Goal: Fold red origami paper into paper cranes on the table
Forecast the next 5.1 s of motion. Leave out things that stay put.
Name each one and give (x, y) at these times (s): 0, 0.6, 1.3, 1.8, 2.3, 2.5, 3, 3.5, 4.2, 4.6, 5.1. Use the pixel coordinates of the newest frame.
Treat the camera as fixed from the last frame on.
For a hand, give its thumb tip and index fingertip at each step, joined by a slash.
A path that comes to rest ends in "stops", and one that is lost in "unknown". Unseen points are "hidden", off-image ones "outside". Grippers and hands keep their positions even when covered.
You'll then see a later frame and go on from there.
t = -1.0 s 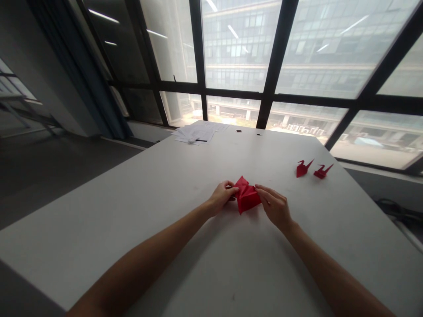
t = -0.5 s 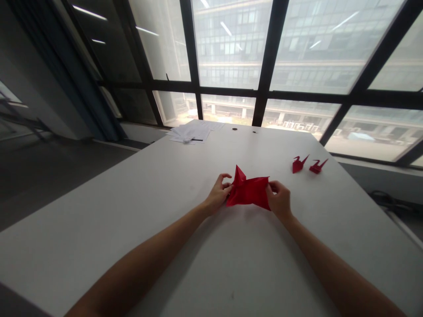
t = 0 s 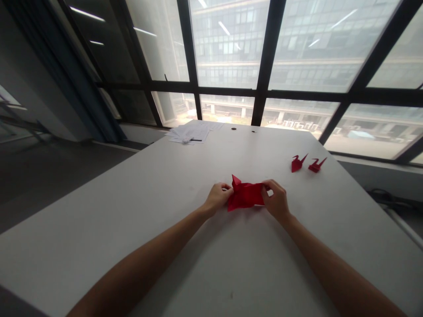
red origami paper sheet: (246, 195) (248, 190) (241, 197) (249, 198) (251, 184) (251, 182) (254, 181) (275, 163) (248, 195) (249, 200) (248, 200)
left hand: (234, 190)/(234, 192) (231, 185)/(230, 188) (236, 189)/(238, 189) (233, 186)/(235, 187) (229, 180)/(220, 170) (234, 182)/(228, 184) (228, 180)/(225, 185) (211, 174)/(214, 174) (238, 202)/(237, 188) (231, 208)/(232, 189) (245, 197)/(243, 183)
right hand: (264, 187)/(261, 189) (261, 189)/(260, 184) (256, 196)/(254, 194) (260, 186)/(259, 189) (262, 184)/(262, 189) (262, 183)/(263, 188) (262, 180)/(262, 190) (270, 179)/(264, 172) (240, 207)/(235, 202) (240, 208)/(245, 187) (252, 181)/(247, 178)

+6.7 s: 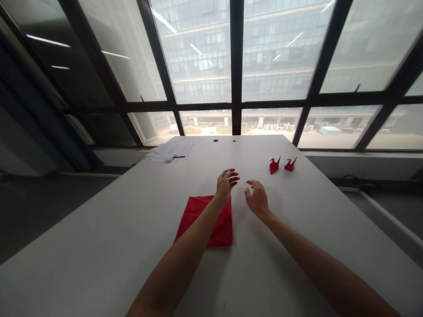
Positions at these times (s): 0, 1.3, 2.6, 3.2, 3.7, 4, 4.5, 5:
red origami paper crane: (274, 166) (259, 179) (259, 193) (255, 186) (252, 185) (253, 185) (257, 189) (263, 186)
left hand: (230, 172)/(235, 171) (228, 178)/(231, 178) (250, 187)/(248, 188) (247, 185)/(244, 188) (244, 183)/(241, 184) (246, 185)/(243, 185) (249, 187)/(247, 188) (255, 195)/(256, 194)
right hand: (249, 188)/(248, 182) (259, 174)/(261, 171) (267, 183)/(269, 186) (266, 183)/(268, 184) (263, 185)/(266, 185) (262, 190)/(261, 180) (260, 187)/(260, 185) (268, 181)/(266, 182)

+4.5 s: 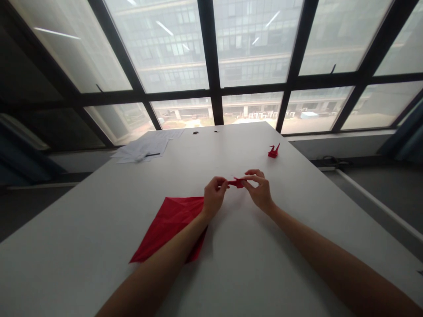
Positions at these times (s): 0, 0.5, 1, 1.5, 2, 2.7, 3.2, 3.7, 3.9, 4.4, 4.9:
red origami paper crane: (238, 183) (244, 179) (239, 177) (248, 177) (242, 184) (237, 184) (238, 190) (237, 186) (235, 186) (236, 187) (235, 181)
left hand: (229, 182)/(227, 183) (237, 189)/(238, 188) (229, 184)/(230, 186) (232, 186)/(234, 184) (233, 184)/(237, 188) (230, 182)/(230, 186) (233, 186)/(237, 185) (230, 184)/(232, 185) (228, 182)/(230, 183) (231, 184)/(232, 184) (229, 183)/(228, 183)
right hand: (241, 180)/(241, 178) (250, 173)/(247, 174) (240, 182)/(244, 170) (254, 171)/(251, 174) (247, 176)/(245, 179) (240, 183)/(238, 184) (247, 177)/(245, 184) (235, 188)/(241, 188) (237, 187)/(240, 187) (239, 188)/(239, 188) (244, 182)/(241, 185)

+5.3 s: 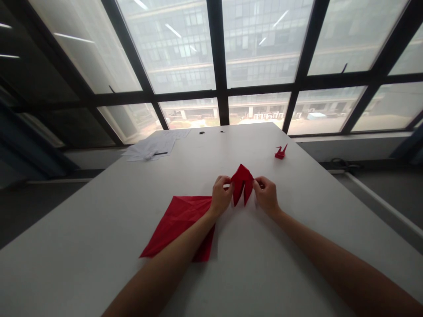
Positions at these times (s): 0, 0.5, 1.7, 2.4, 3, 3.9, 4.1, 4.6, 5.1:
left hand: (234, 181)/(234, 183) (230, 179)/(230, 178) (232, 180)/(228, 171) (231, 181)/(229, 169) (232, 182)/(219, 163) (226, 179)/(221, 167) (225, 177)/(216, 165) (231, 180)/(223, 166) (226, 178)/(221, 167)
right hand: (254, 180)/(251, 185) (256, 177)/(253, 179) (262, 172)/(258, 172) (269, 169)/(250, 173) (256, 178)/(254, 178) (252, 183)/(252, 179) (257, 176)/(258, 177) (261, 177)/(261, 178) (259, 176)/(259, 172)

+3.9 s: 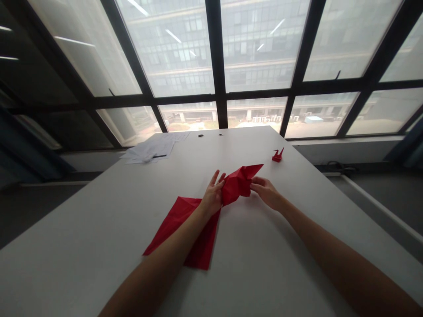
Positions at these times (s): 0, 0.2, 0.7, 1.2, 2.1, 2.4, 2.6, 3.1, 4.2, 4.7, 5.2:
red origami paper crane: (239, 184) (238, 184) (240, 185) (243, 187) (259, 214) (251, 205) (246, 195) (223, 204) (190, 235) (189, 235) (186, 233)
left hand: (225, 181)/(219, 170) (223, 180)/(215, 168) (229, 183)/(222, 169) (225, 181)/(219, 170) (239, 182)/(244, 187) (240, 187)/(242, 182) (235, 180)/(235, 176) (209, 183)/(208, 187) (210, 220)/(211, 201) (211, 218)/(210, 200) (179, 194)/(185, 191)
right hand: (250, 185)/(249, 182) (254, 179)/(255, 180) (258, 179)/(258, 181) (256, 178)/(256, 174) (262, 183)/(261, 183) (262, 179)/(260, 178) (268, 177)/(262, 180) (241, 186)/(242, 188) (227, 192)/(219, 193) (216, 195)/(208, 193) (205, 222)/(206, 203)

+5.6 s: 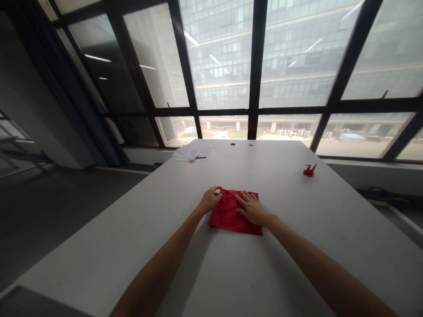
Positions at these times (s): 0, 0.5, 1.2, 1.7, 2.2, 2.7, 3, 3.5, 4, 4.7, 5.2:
red origami paper crane: (237, 211) (238, 212) (243, 205) stops
red origami paper crane: (309, 172) (309, 172) (309, 172) (309, 172) (309, 172) (309, 172) (296, 166) (269, 182) (271, 190) (267, 194) (271, 188)
left hand: (222, 193)/(225, 187) (222, 211)/(222, 200) (227, 183)/(233, 182) (226, 183)/(234, 182) (222, 177)/(222, 174) (256, 174)/(258, 173) (248, 177)/(250, 175) (264, 183)/(267, 183) (269, 191)/(268, 188) (264, 187)/(263, 189) (260, 184)/(258, 187)
right hand: (237, 210)/(236, 196) (237, 210)/(235, 197) (251, 198)/(240, 201) (257, 187)/(250, 188) (263, 183)/(258, 182) (316, 168)/(317, 167) (298, 163)/(298, 163) (275, 185)/(273, 183) (279, 187)/(277, 186) (276, 188)/(277, 192) (283, 184)/(283, 186)

